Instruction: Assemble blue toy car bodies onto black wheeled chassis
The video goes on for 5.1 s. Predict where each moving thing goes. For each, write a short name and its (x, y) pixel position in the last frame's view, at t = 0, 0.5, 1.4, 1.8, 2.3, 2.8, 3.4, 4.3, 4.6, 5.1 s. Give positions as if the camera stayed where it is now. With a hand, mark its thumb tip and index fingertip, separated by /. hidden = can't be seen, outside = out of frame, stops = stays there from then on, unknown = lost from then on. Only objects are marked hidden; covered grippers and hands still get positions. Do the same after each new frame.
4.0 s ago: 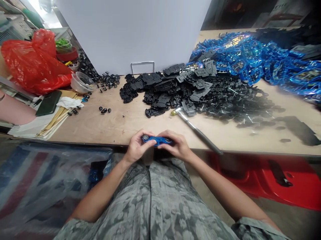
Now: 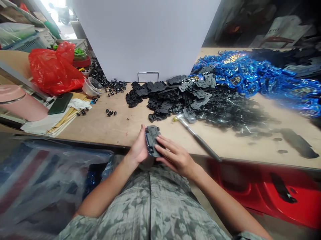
shiny blue toy car body: (148, 141) (149, 138) (144, 134) (146, 137) (129, 124) (126, 122) (126, 122) (126, 122) (124, 123) (163, 134)
black wheeled toy car chassis: (153, 140) (165, 126) (165, 131) (165, 131) (165, 131) (166, 130) (161, 144) (119, 146) (109, 141) (134, 136)
left hand: (145, 122)/(160, 130) (141, 125)/(154, 129) (143, 124)/(148, 126) (142, 123)/(149, 126) (134, 116)/(129, 114) (167, 138)/(166, 129) (169, 145)/(169, 137) (116, 137)/(123, 133) (99, 135)/(111, 129) (127, 127)/(137, 124)
right hand: (159, 159)/(155, 146) (178, 125)/(175, 131) (149, 147)/(143, 145) (154, 146)/(154, 141) (182, 134)/(183, 130) (189, 143)/(188, 139) (173, 144)/(166, 137) (142, 132)/(134, 127) (130, 124)/(131, 126) (169, 133)/(172, 132)

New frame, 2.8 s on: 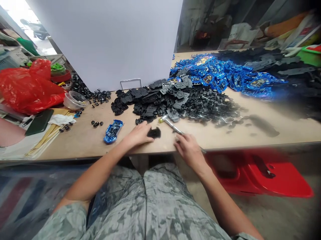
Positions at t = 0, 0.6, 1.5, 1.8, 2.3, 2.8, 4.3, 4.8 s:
shiny blue toy car body: (113, 131) (113, 131) (113, 131) (111, 132) (151, 137) (153, 136) (138, 141) (138, 141)
black wheeled toy car chassis: (151, 133) (147, 147) (107, 156) (96, 154) (122, 144) (133, 141) (134, 145) (133, 146)
left hand: (155, 140)/(153, 132) (156, 146)/(155, 139) (104, 148)/(111, 143) (86, 148)/(99, 141) (115, 136)/(125, 131) (126, 132)/(136, 127) (132, 131)/(141, 128) (131, 130)/(139, 127)
right hand: (176, 142)/(175, 138) (159, 145)/(151, 140) (130, 139)/(121, 134) (118, 132)/(119, 135) (155, 136)/(158, 134) (162, 147)/(152, 144) (150, 153)/(137, 151) (150, 153)/(136, 152)

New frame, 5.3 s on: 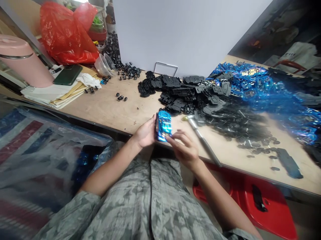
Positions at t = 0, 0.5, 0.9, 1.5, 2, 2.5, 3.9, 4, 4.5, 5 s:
shiny blue toy car body: (164, 127) (166, 125) (169, 129) (167, 130) (169, 129) (183, 123) (166, 132) (166, 132) (166, 133) (169, 133)
black wheeled toy car chassis: (157, 127) (160, 127) (159, 129) (159, 132) (159, 132) (162, 132) (158, 135) stops
left hand: (156, 115)/(170, 116) (159, 118)/(174, 122) (172, 124)/(173, 129) (158, 118)/(172, 125) (157, 120)/(175, 125) (155, 123)/(170, 124) (156, 123)/(172, 125) stops
right hand: (172, 142)/(165, 138) (173, 145)/(166, 139) (173, 150)/(169, 144) (174, 150)/(170, 144) (177, 148)/(174, 142) (190, 142)/(189, 136) (174, 151)/(167, 143) (174, 151)/(167, 143) (172, 152)/(165, 145) (177, 151)/(171, 145)

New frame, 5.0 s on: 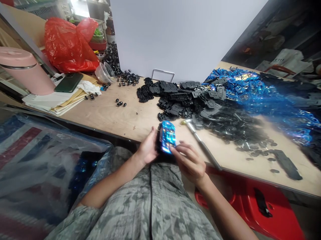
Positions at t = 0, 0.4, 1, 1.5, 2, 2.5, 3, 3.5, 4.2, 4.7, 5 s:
black wheeled toy car chassis: (159, 139) (157, 141) (159, 140) (158, 141) (158, 140) (159, 140) (158, 140) (159, 142) (159, 140) (166, 139) (171, 138)
left hand: (155, 126)/(172, 129) (155, 127)/(171, 130) (155, 127)/(170, 129) (155, 127)/(171, 130) (154, 127)/(170, 130) (155, 127)/(171, 129) (156, 127)/(172, 130) (161, 127)/(170, 131) (158, 126)/(170, 132) (174, 139)/(173, 138) (171, 149)/(174, 139)
right hand: (176, 155)/(170, 149) (172, 158)/(165, 151) (174, 157)/(168, 151) (174, 158)/(167, 152) (174, 157)/(168, 151) (173, 157)/(166, 151) (173, 157)/(167, 151) (173, 156)/(168, 151) (172, 156)/(168, 150) (169, 159)/(165, 152) (172, 147)/(179, 131)

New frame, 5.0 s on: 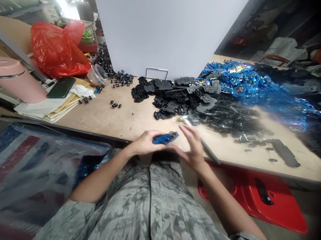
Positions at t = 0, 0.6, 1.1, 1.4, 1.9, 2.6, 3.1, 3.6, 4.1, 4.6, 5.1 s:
shiny blue toy car body: (164, 139) (165, 140) (166, 140) (167, 140) (168, 138) (167, 139) (168, 138) (166, 129) (167, 133) stops
left hand: (167, 147)/(171, 137) (168, 142)/(166, 138) (168, 142)/(164, 138) (168, 142)/(164, 137) (168, 140)/(165, 136) (165, 140)/(164, 137) (166, 139)/(164, 136) (163, 135)/(163, 127) (166, 138)/(166, 131) stops
right hand: (169, 146)/(174, 129) (169, 146)/(168, 138) (169, 147)/(166, 138) (169, 146)/(166, 137) (169, 145)/(168, 137) (169, 145)/(168, 137) (171, 145)/(169, 137) (171, 140)/(174, 125) (171, 137)/(171, 131) (177, 139)/(171, 135) (173, 137)/(173, 131)

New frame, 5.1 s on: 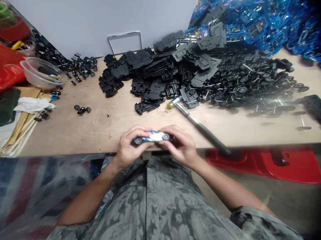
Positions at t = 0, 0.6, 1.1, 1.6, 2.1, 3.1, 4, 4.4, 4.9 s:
shiny blue toy car body: (152, 137) (152, 137) (150, 138) (152, 136) (152, 136) (151, 153) (149, 152) (129, 130) (151, 130)
black wheeled toy car chassis: (152, 141) (152, 142) (150, 143) (153, 141) (152, 141) (146, 163) (148, 163) (141, 141) (150, 139)
left hand: (153, 144)/(152, 136) (153, 143)/(151, 136) (154, 143)/(151, 136) (154, 144)/(151, 135) (155, 143)/(152, 137) (155, 159)/(148, 138) (158, 159)/(155, 141) (140, 130)/(147, 130) (143, 136)/(147, 124)
right hand: (160, 141)/(158, 133) (160, 139)/(159, 134) (162, 143)/(157, 136) (160, 140)/(159, 130) (160, 139)/(158, 133) (158, 176)/(151, 150) (160, 160)/(159, 162) (151, 163)/(152, 142) (167, 127)/(155, 119)

